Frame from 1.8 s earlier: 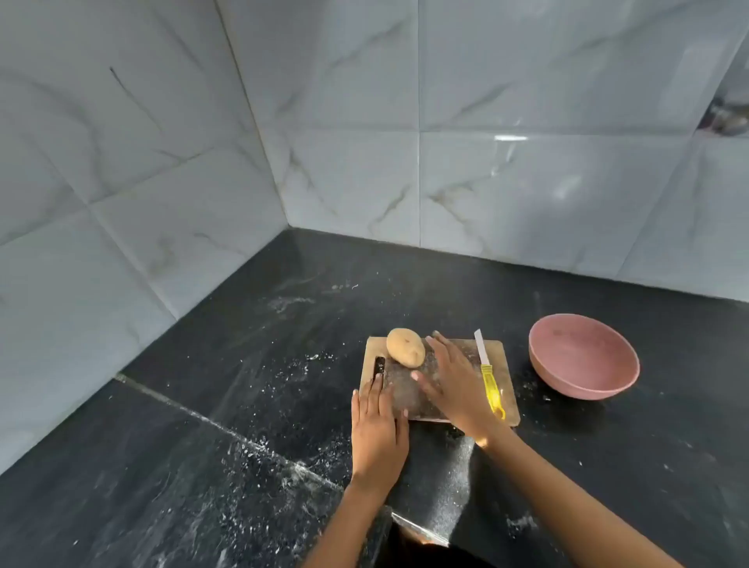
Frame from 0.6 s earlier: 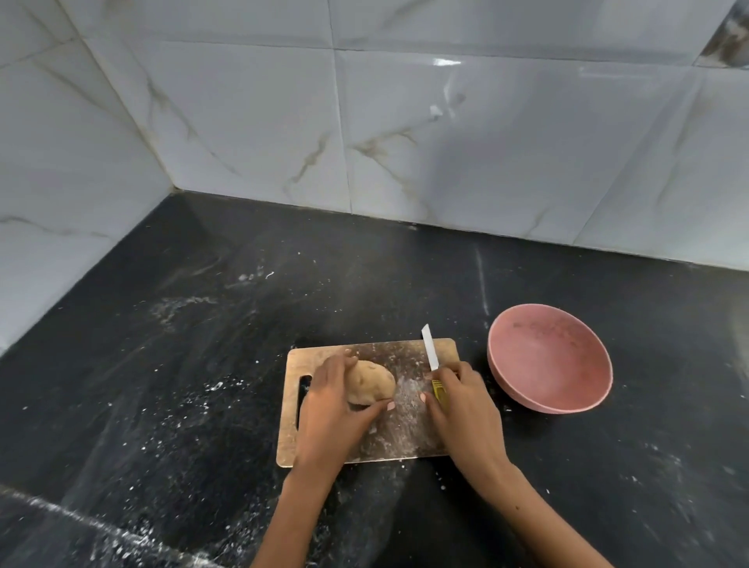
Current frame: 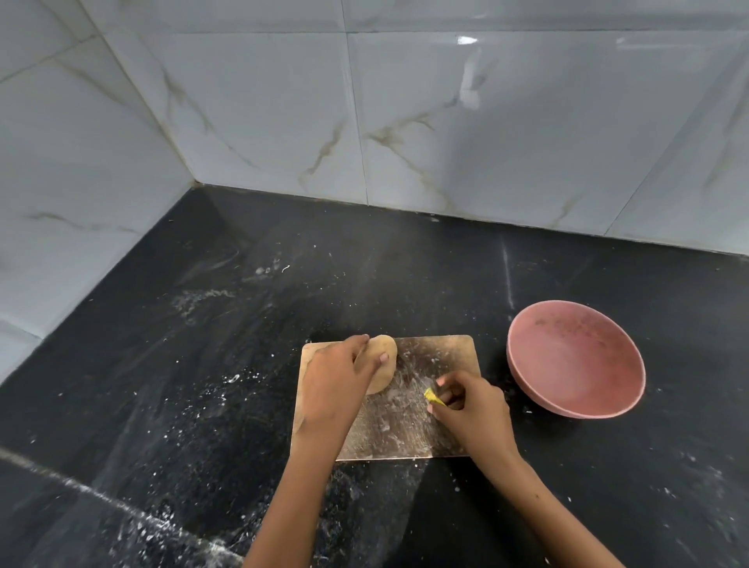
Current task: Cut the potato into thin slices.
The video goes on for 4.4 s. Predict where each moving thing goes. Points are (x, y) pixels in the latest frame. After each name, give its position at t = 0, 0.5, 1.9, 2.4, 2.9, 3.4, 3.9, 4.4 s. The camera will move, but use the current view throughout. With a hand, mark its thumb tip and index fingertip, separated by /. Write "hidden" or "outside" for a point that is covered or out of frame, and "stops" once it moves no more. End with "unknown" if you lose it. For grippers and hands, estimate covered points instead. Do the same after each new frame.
potato: (380, 362) (372, 359) (370, 377) stops
yellow-handled knife: (431, 395) (436, 385) (403, 383) (409, 380) (397, 380) (399, 386) (392, 380) (392, 386)
left hand: (381, 345)/(368, 325) (390, 351)/(377, 323) (381, 382)/(360, 349) (390, 377)/(358, 348) (377, 376)/(353, 350) stops
right hand: (431, 403)/(433, 386) (434, 385)/(423, 387) (402, 393)/(400, 404) (404, 388)/(399, 379) (397, 391)/(397, 410) (396, 396)/(402, 416) (398, 396)/(398, 401) (391, 406)/(392, 406)

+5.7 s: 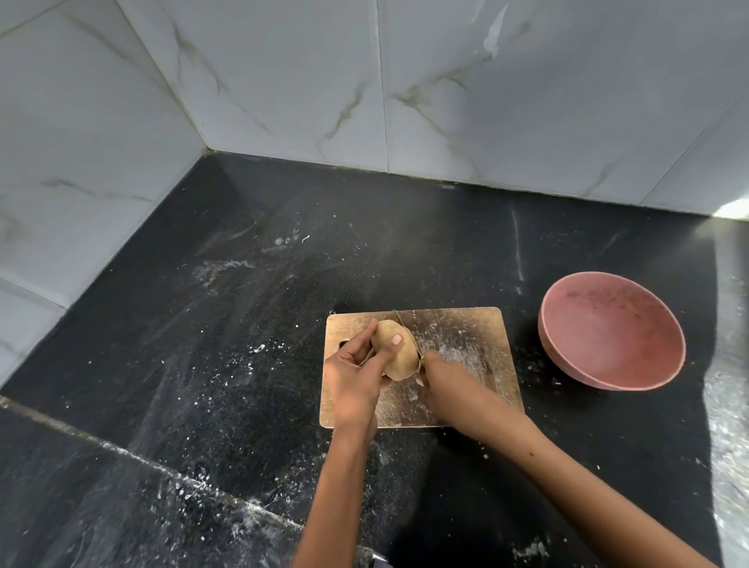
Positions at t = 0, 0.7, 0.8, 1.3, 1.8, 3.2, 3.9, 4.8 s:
yellow-handled knife: (420, 360) (422, 365) (429, 375) (426, 374) (431, 389) (421, 350) (420, 354) (415, 356)
right hand: (423, 379)/(418, 374) (422, 386)/(417, 386) (424, 391)/(424, 393) (427, 393)/(422, 394) (432, 405)/(430, 405) (423, 359)/(425, 382) (422, 362)/(424, 383) (421, 373)/(417, 375)

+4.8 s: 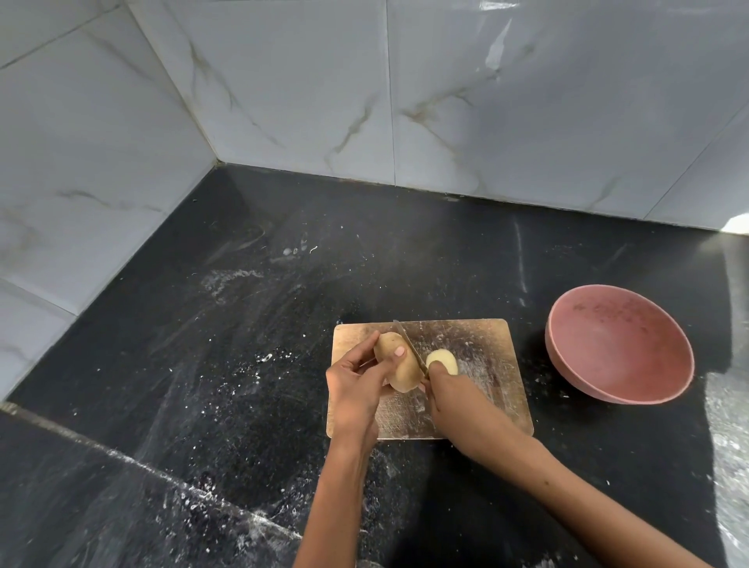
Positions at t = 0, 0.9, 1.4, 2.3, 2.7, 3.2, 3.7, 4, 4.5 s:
potato: (399, 362) (398, 364) (410, 363) (409, 360) (411, 359) (409, 356) (421, 355) (413, 356) (411, 357)
yellow-handled knife: (423, 367) (427, 380) (433, 385) (427, 376) (424, 370) (429, 384) (431, 376) (426, 378) (426, 384)
left hand: (405, 356)/(385, 334) (404, 356)/(386, 333) (393, 333)/(376, 312) (390, 333)/(379, 311) (390, 333)/(378, 308) (389, 331)/(377, 302) (405, 331)/(394, 301) (394, 334)/(390, 305) (391, 336)/(386, 308)
right hand: (428, 384)/(425, 386) (440, 407)/(430, 402) (435, 400)/(432, 402) (443, 402)/(431, 400) (441, 395)/(428, 383) (449, 410)/(434, 397) (436, 390)/(430, 381) (438, 402)/(428, 390) (431, 403)/(423, 396)

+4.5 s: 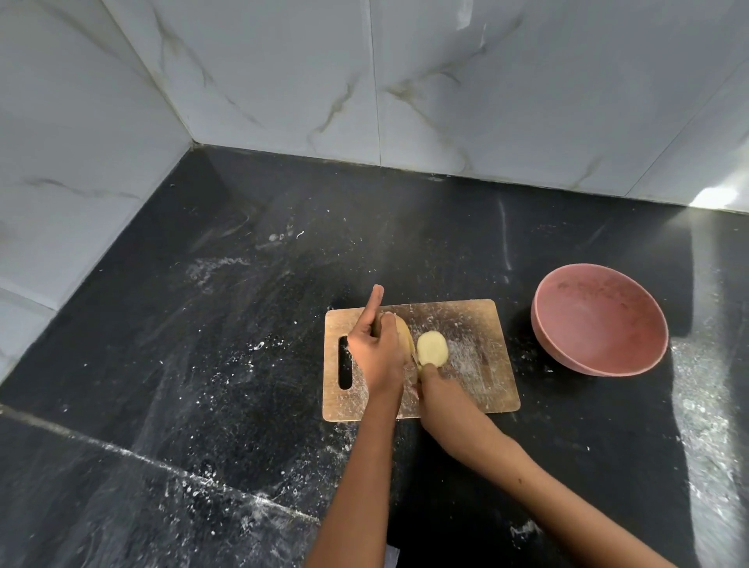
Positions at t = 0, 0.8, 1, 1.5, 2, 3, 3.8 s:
potato: (403, 340) (399, 342) (400, 342) (399, 344) (393, 346) (387, 360) (385, 346)
yellow-handled knife: (418, 365) (417, 369) (413, 364) (417, 372) (423, 386) (436, 378) (410, 345)
left hand: (383, 321)/(377, 293) (383, 322)/(380, 295) (384, 322)/(378, 294) (379, 323)/(374, 298) (376, 325)/(372, 300) (385, 341)/(375, 325) (404, 343)/(373, 324)
right hand: (423, 384)/(415, 378) (428, 390)/(417, 376) (419, 384)/(413, 373) (425, 394)/(416, 387) (424, 403)/(425, 417) (436, 386)/(441, 403) (411, 357)/(412, 373)

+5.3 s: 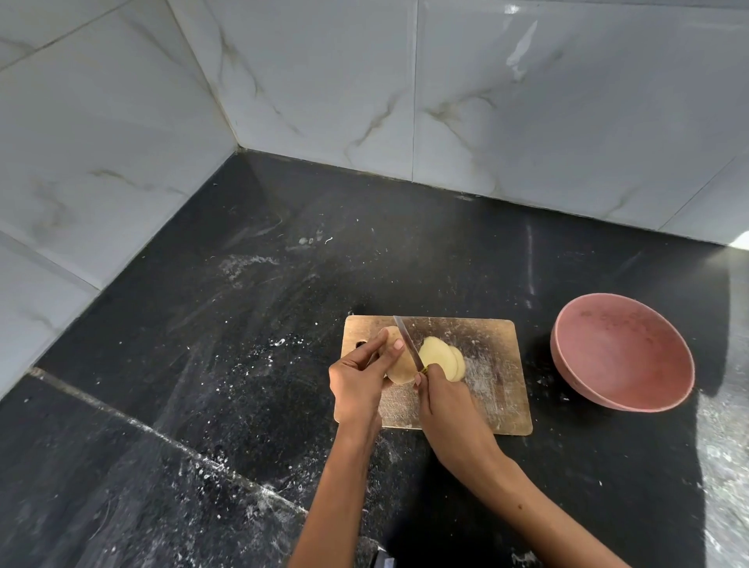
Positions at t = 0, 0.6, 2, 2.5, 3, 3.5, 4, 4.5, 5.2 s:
yellow-handled knife: (419, 364) (418, 373) (413, 361) (417, 371) (422, 388) (420, 381) (415, 373) (420, 381) (422, 377)
left hand: (402, 349)/(390, 337) (401, 345)/(389, 334) (398, 341)/(388, 334) (400, 340)/(393, 333) (400, 344)/(394, 334) (397, 340)/(390, 333) (399, 340)/(392, 332) (400, 338)/(393, 331) (422, 344)/(394, 328)
right hand: (416, 372)/(420, 390) (416, 381)/(419, 393) (422, 381)/(416, 374) (418, 384)/(420, 383) (427, 403)/(426, 399) (422, 392)/(422, 388) (422, 388)/(419, 379) (420, 390)/(423, 390) (424, 385)/(426, 387)

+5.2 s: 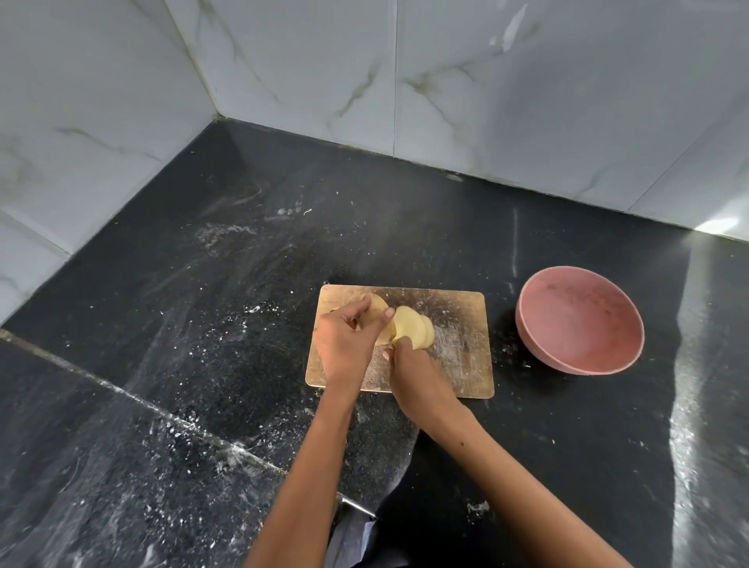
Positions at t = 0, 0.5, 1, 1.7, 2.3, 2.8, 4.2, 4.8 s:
yellow-handled knife: (392, 342) (400, 346) (391, 345) (395, 359) (392, 347) (394, 350) (396, 363) (414, 360)
left hand: (392, 309)/(366, 295) (393, 317)/(371, 301) (390, 322)/(369, 305) (385, 321)/(370, 304) (384, 319)/(366, 303) (389, 324)/(372, 308) (391, 323)/(376, 306) (384, 330)/(370, 307)
right hand: (392, 349)/(395, 352) (399, 349)/(399, 358) (397, 350)/(392, 354) (396, 369)/(397, 362) (392, 360)/(394, 357) (403, 366)/(398, 359) (401, 375)/(400, 377) (406, 364)/(412, 382)

